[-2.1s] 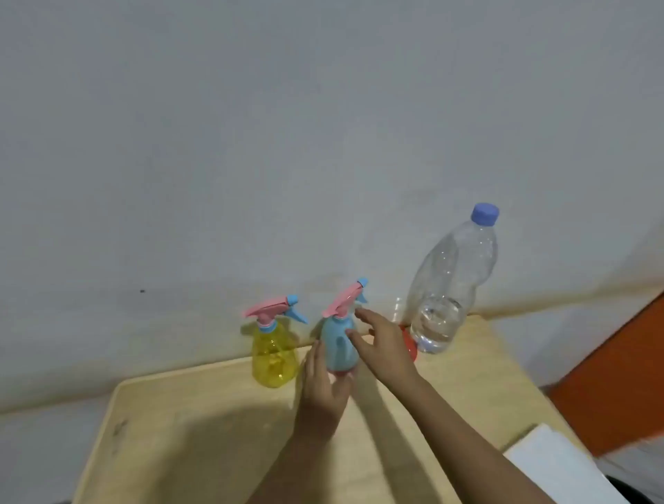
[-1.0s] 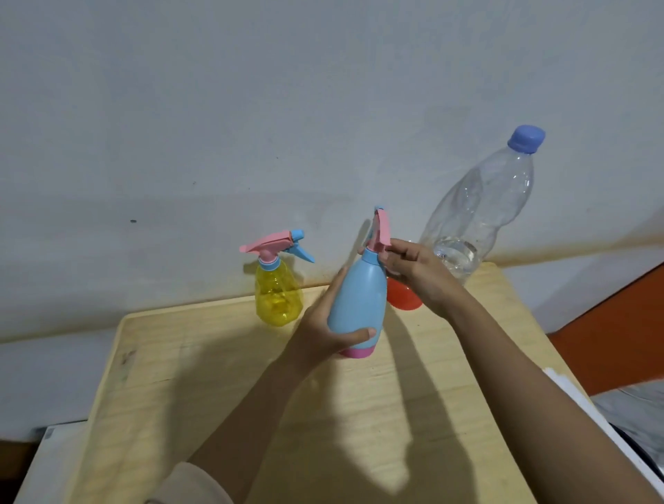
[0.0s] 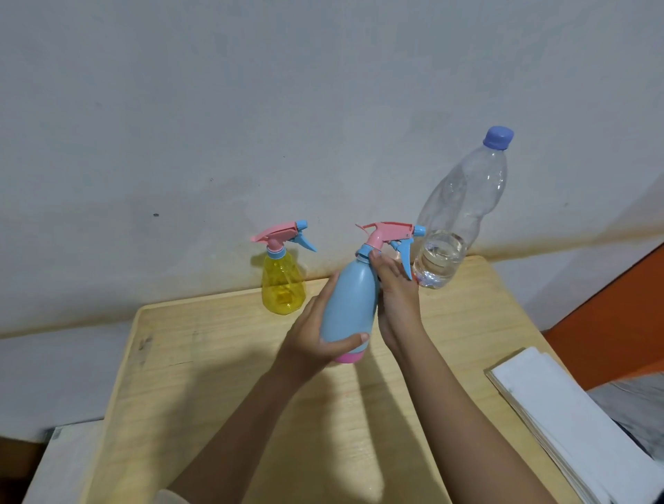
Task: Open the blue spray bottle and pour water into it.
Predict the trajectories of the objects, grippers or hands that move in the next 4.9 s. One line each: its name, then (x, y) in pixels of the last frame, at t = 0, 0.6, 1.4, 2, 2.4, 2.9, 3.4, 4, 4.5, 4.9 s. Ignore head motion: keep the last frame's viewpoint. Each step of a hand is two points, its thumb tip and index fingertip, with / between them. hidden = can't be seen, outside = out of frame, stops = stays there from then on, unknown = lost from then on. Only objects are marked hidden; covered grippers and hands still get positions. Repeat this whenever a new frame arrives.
blue spray bottle: (351, 309) (321, 319) (309, 330) (308, 331) (307, 333) (306, 335) (306, 339) (306, 339) (305, 343) (306, 345)
pink and blue spray nozzle of the blue bottle: (392, 234) (440, 168) (348, 321) stops
red funnel: (402, 279) (402, 279) (402, 279) (381, 280) (381, 279) (381, 271) (358, 290) (325, 289) (292, 296) (294, 298)
left hand: (369, 335)/(340, 271) (343, 344)/(314, 286) (331, 353)/(294, 303) (325, 349)/(295, 308) (321, 350)/(293, 310) (323, 350)/(295, 308) (320, 357)/(297, 313) (315, 353)/(289, 308) (313, 352)/(292, 317) (319, 349)/(291, 327)
right hand: (368, 254)/(365, 257) (419, 193)/(428, 189) (347, 337)/(365, 328) (367, 292)/(394, 269) (367, 292)/(391, 270) (362, 289)/(393, 259) (341, 317)/(355, 273) (295, 309)/(312, 253) (271, 310)/(284, 264) (270, 311)/(288, 266)

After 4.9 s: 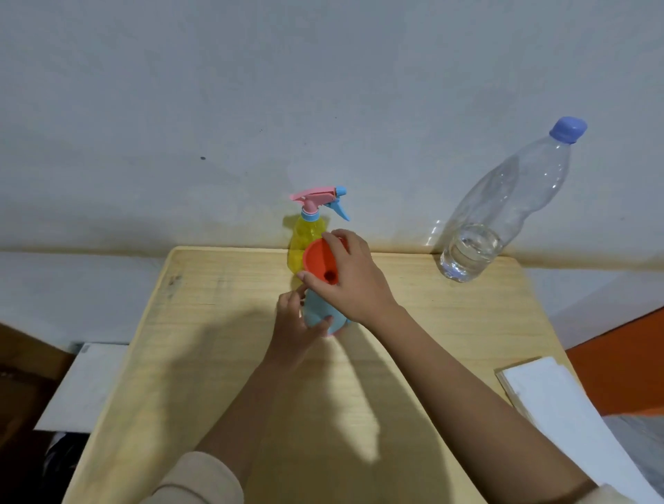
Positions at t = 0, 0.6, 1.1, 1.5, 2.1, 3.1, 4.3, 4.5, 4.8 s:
large clear water bottle: (505, 205) (505, 205) (508, 202) (521, 225) (533, 323) (536, 341) (524, 342) (528, 336) (528, 331)
blue bottle cap: (568, 130) (568, 130) (561, 126) (590, 145) (624, 257) (645, 265) (651, 256) (624, 219) (404, 351)
left hand: (337, 315)/(312, 291) (411, 304)/(396, 288) (549, 190)/(509, 150) (560, 217)/(520, 169) (605, 350)/(549, 266) outside/(651, 235) outside/(649, 237) (652, 221)/(614, 194) (416, 360)/(406, 339)
right hand: (299, 268)/(322, 229) (429, 274)/(436, 253) (481, 226)/(507, 205) (486, 251)/(516, 235) (482, 344)/(533, 317) (509, 321)/(587, 267) (509, 320)/(585, 267) (506, 319)/(590, 268) (507, 321)/(597, 284)

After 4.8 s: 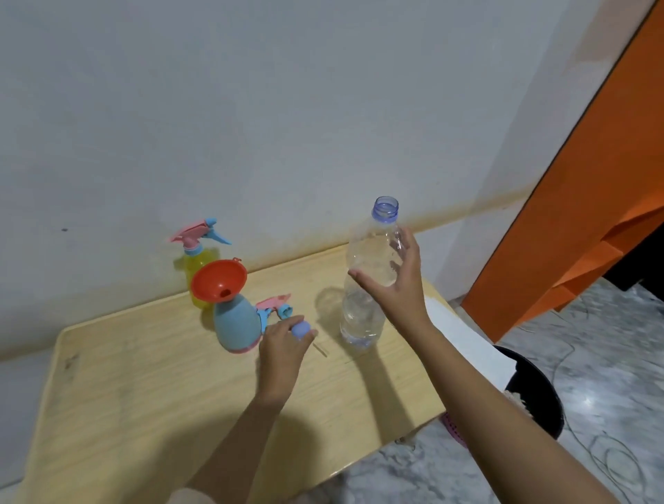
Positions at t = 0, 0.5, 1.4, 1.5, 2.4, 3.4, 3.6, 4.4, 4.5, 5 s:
large clear water bottle: (371, 275) (374, 270) (321, 289) (322, 293) (347, 281) (353, 274) (354, 272) (356, 274) (357, 278) (347, 292)
blue bottle cap: (301, 329) (294, 378) hidden hidden hidden (288, 377) stops
left hand: (316, 334)/(305, 321) (310, 382)/(289, 366) (310, 279)/(257, 262) (305, 289)/(254, 275) (290, 282)/(258, 280) (291, 281)/(263, 281) (292, 280)/(264, 281) (295, 279)/(264, 281) (297, 280)/(266, 281) (327, 270)/(276, 252)
right hand: (350, 273)/(397, 228) (352, 289)/(402, 243) (335, 328)/(325, 254) (339, 331)/(320, 259) (352, 311)/(313, 245) (358, 303)/(313, 241) (359, 302)/(314, 240) (361, 305)/(317, 241) (360, 310)/(319, 245) (357, 332)/(345, 252)

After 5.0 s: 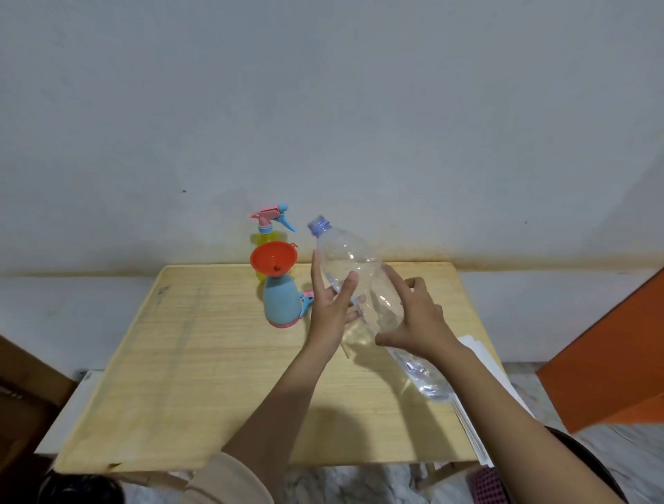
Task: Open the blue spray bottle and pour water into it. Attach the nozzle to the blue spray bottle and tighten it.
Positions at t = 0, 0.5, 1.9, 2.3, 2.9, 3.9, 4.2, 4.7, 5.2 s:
pink and blue spray nozzle of the blue bottle: (307, 299) (307, 299) (307, 299) (307, 299) (307, 299) (309, 291) (312, 297) (312, 211) (275, 234)
red funnel: (274, 259) (274, 259) (274, 259) (274, 259) (298, 241) (360, 309) stops
large clear water bottle: (373, 298) (417, 276) (422, 279) stops
left hand: (359, 271)/(320, 244) (439, 273)/(406, 216) (390, 291)/(385, 275) (279, 302)/(265, 280) (287, 295)/(278, 274) (276, 295)/(268, 277) stops
right hand: (373, 339)/(383, 261) (386, 309)/(428, 256) (399, 324)/(425, 308) (256, 278)/(299, 248) (272, 250)/(312, 232) (319, 293)/(330, 285) (318, 302)/(324, 305) (302, 229)/(306, 224) (267, 246)/(275, 238)

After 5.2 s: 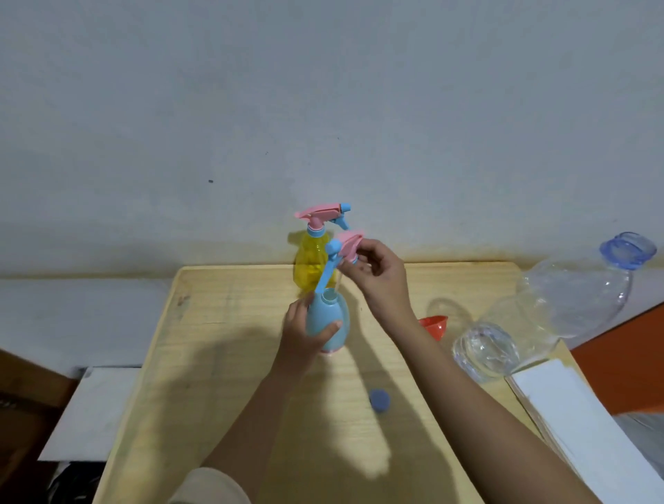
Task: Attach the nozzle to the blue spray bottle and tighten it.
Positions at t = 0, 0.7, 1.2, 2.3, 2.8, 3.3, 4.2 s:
blue spray bottle: (328, 320) (332, 310) (337, 293) (331, 293) (310, 362) outside outside
pink and blue spray nozzle of the blue bottle: (345, 247) (351, 269) (336, 223) (363, 213) (354, 266) (316, 368) (255, 471)
left hand: (341, 323)/(320, 296) (351, 333)/(324, 282) (357, 313)/(329, 260) (352, 324)/(315, 255) (344, 395)/(292, 327) outside/(264, 482) outside
right hand: (338, 265)/(346, 252) (346, 284)/(337, 265) (346, 248)/(340, 243) (333, 231)/(335, 244) (321, 264)/(350, 289) (302, 386)/(305, 398) (244, 491)/outside

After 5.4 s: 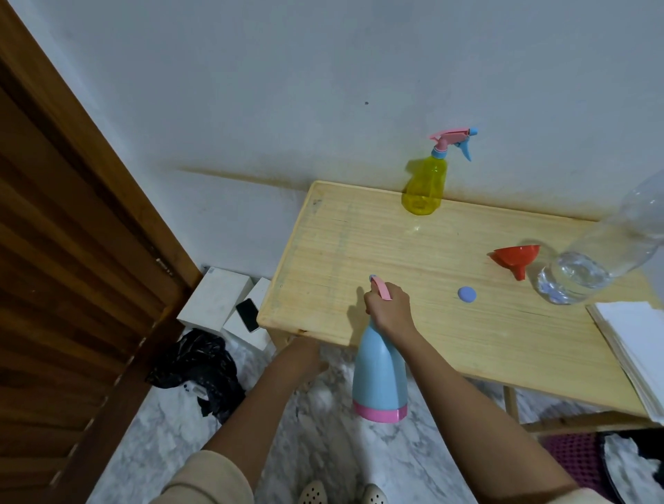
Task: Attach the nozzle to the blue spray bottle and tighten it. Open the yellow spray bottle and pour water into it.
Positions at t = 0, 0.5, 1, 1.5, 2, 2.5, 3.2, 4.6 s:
blue spray bottle: (380, 374) (404, 286) (460, 228) (488, 190) (485, 181) (484, 174) stops
pink and blue spray nozzle of the blue bottle: (381, 288) (427, 219) (484, 178) (513, 158) (505, 153) (508, 148) stops
pink and blue spray nozzle of the yellow bottle: (452, 138) (452, 138) (452, 138) (452, 138) (452, 138) (452, 138) (454, 133) (479, 117)
left hand: (328, 361)/(317, 355) (428, 315)/(406, 260) (476, 240)/(469, 211) (493, 204)/(482, 191) (504, 180)/(479, 179) (467, 197)/(467, 182) (433, 195)/(416, 166) (430, 192)/(429, 142)
right hand: (372, 297)/(360, 290) (409, 227)/(419, 221) (460, 196)/(487, 180) (491, 162)/(521, 159) (490, 158)/(517, 151) (506, 159)/(518, 155) (432, 139)/(435, 150) (453, 120)/(447, 138)

